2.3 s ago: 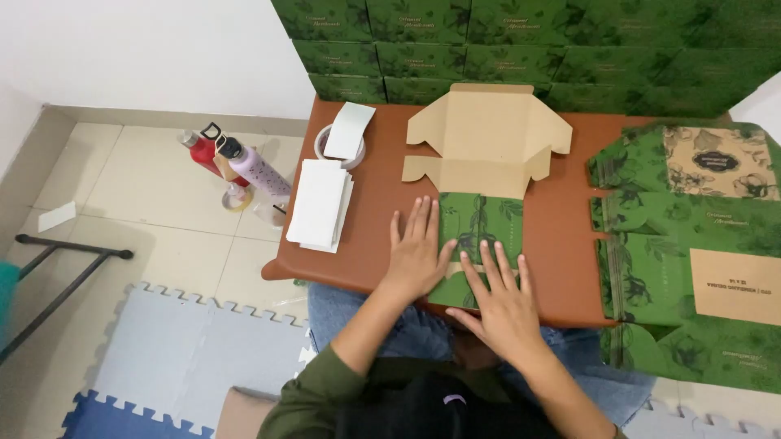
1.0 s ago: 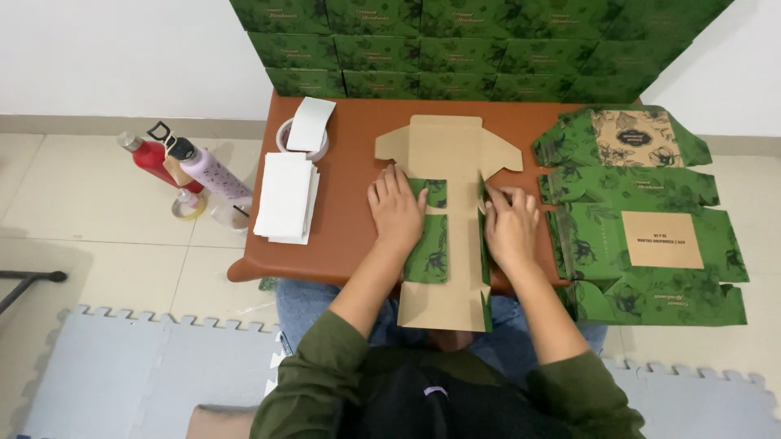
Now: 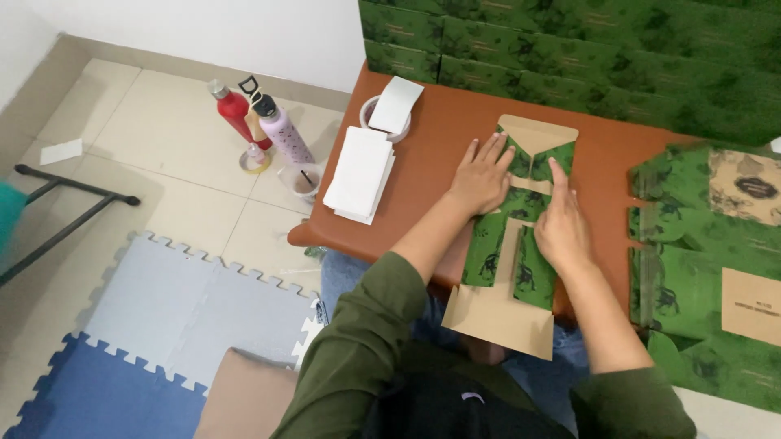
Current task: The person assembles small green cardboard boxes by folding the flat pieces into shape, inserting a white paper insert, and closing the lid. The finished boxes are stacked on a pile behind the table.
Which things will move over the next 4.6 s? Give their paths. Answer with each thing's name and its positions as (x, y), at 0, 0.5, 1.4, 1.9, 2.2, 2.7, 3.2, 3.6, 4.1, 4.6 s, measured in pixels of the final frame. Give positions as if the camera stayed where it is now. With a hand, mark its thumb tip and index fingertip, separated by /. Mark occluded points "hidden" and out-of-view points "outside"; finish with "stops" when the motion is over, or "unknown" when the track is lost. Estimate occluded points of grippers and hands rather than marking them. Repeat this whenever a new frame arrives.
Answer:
green floral cardboard box: (519, 226) (523, 230) (490, 219) (496, 215) (496, 211) (491, 207) (525, 209) (520, 199) stops
left hand: (510, 176)/(514, 148) (511, 172)/(519, 140) (410, 223)/(389, 196) (506, 260)/(510, 260) (504, 254)/(510, 256) (534, 264)/(537, 256) (496, 253)/(498, 255) (480, 304)/(472, 288) (456, 272)/(446, 277) (459, 269)/(450, 277)
right hand: (553, 219)/(558, 161) (554, 168)/(549, 134) (593, 317)/(591, 293) (592, 294)/(579, 284) (572, 279)/(572, 274) (582, 271)/(561, 262) (628, 296)/(619, 287) (497, 290)/(488, 282) (494, 257)/(500, 259) (493, 256)/(498, 260)

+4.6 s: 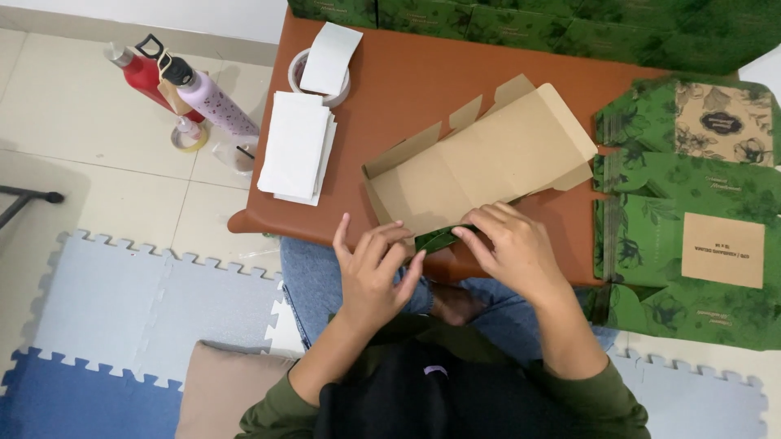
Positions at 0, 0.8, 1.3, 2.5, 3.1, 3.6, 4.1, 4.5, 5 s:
green floral cardboard box: (476, 165) (479, 163) (482, 166) (479, 173) (480, 170) (475, 170) (485, 163) (497, 146) (495, 141)
left hand: (422, 249)/(413, 260) (437, 246)/(427, 249) (436, 244)/(435, 242) (452, 283)/(467, 257) (438, 215)/(443, 212) (455, 226)/(448, 233) (449, 235)/(452, 217) (442, 226)/(436, 221) (244, 217)/(250, 184)
right hand: (458, 230)/(464, 232) (480, 222)/(457, 227) (522, 221)/(507, 223) (525, 231)/(510, 215) (490, 248)/(477, 239) (480, 254)/(472, 246) (483, 285)/(488, 245) (504, 240)/(493, 229) (303, 212)/(294, 186)

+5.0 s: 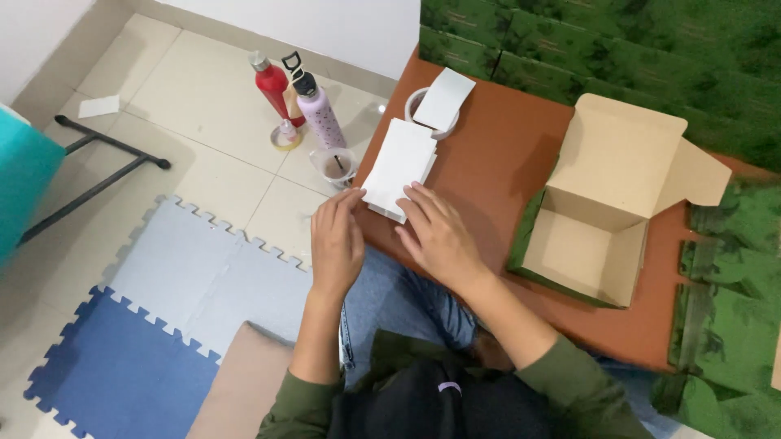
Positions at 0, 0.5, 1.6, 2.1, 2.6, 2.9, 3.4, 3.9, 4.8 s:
green floral cardboard box: (600, 205) (600, 205) (591, 201) (594, 199) (619, 211) (598, 247) (601, 246) (609, 247) (590, 245)
white paper insert: (399, 165) (398, 163) (576, 239) (572, 241) (594, 249) (594, 249) (594, 249) (594, 249) hidden
left hand: (347, 219)/(363, 192) (366, 215)/(363, 187) (535, 227)/(541, 233) (535, 232)/(538, 236) (567, 183)/(574, 127) (529, 217)/(547, 184) (530, 242)/(549, 185) (549, 249)/(556, 192) (519, 253)/(537, 197)
right hand: (398, 226)/(398, 202) (399, 196)/(397, 195) (602, 257)/(601, 258) (597, 248)/(597, 249) (704, 238)/(756, 198) (671, 266)/(684, 240) (647, 286)/(672, 237) (634, 294)/(689, 251) (656, 288)/(656, 257)

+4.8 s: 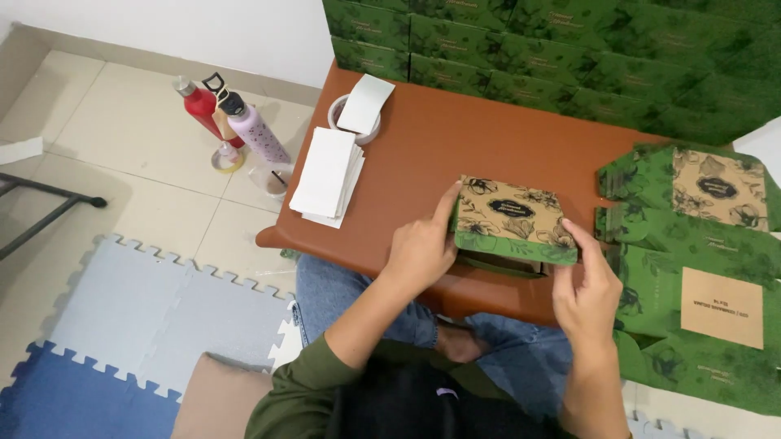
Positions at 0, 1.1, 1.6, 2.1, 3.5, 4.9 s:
green floral cardboard box: (510, 223) (514, 218) (510, 218) (508, 219) outside outside
left hand: (449, 240)/(458, 185) (467, 259)/(472, 232) (466, 254)/(463, 247) (460, 253)/(455, 256) outside outside
right hand: (570, 254)/(565, 225) (561, 271)/(568, 253) (556, 265)/(555, 263) (550, 270)/(548, 271) outside outside

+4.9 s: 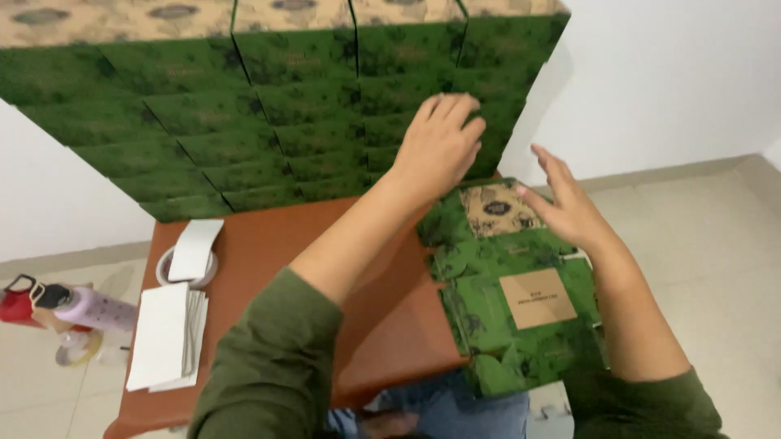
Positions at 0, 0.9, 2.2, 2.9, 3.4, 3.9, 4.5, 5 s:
flat green cardboard box blank: (519, 278) (519, 274) (499, 188) (356, 291) (356, 281) (357, 279) (349, 320) (353, 301)
left hand: (475, 146)/(478, 128) (484, 407)/(493, 346) (454, 422)/(406, 343) (294, 387)/(289, 384) (308, 331)/(300, 321) (299, 338)/(306, 322) (273, 411)/(282, 384) (279, 324)/(261, 305)
right hand: (515, 191)/(533, 146) (492, 392)/(489, 359) (599, 273)/(592, 269) (417, 371)/(459, 337) (306, 370)/(309, 321) (378, 358)/(388, 306) (445, 378)/(412, 362) (404, 320)/(424, 283)

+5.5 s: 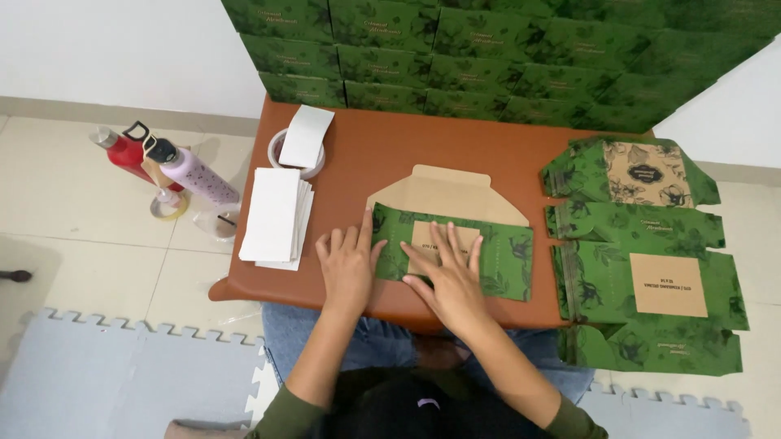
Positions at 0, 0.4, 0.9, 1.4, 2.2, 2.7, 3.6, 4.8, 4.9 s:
flat green cardboard box blank: (449, 238) (440, 251) (436, 253) (436, 253) (466, 251) (417, 256) (415, 251) (439, 220) (440, 214)
left hand: (384, 241)/(369, 211) (388, 229)/(355, 190) (439, 274)/(414, 223) (440, 274)/(416, 225) (457, 294)/(442, 271) (390, 321)/(386, 277) (409, 327)/(404, 292) (383, 304)/(397, 305) (385, 306)/(400, 304)
right hand: (405, 278)/(404, 247) (466, 291)/(478, 256) (461, 306)/(496, 254) (451, 242)/(475, 208) (541, 268)/(546, 263) (433, 320)/(438, 266) (498, 256)/(494, 250) (507, 319)/(488, 305) (509, 316)/(517, 294)

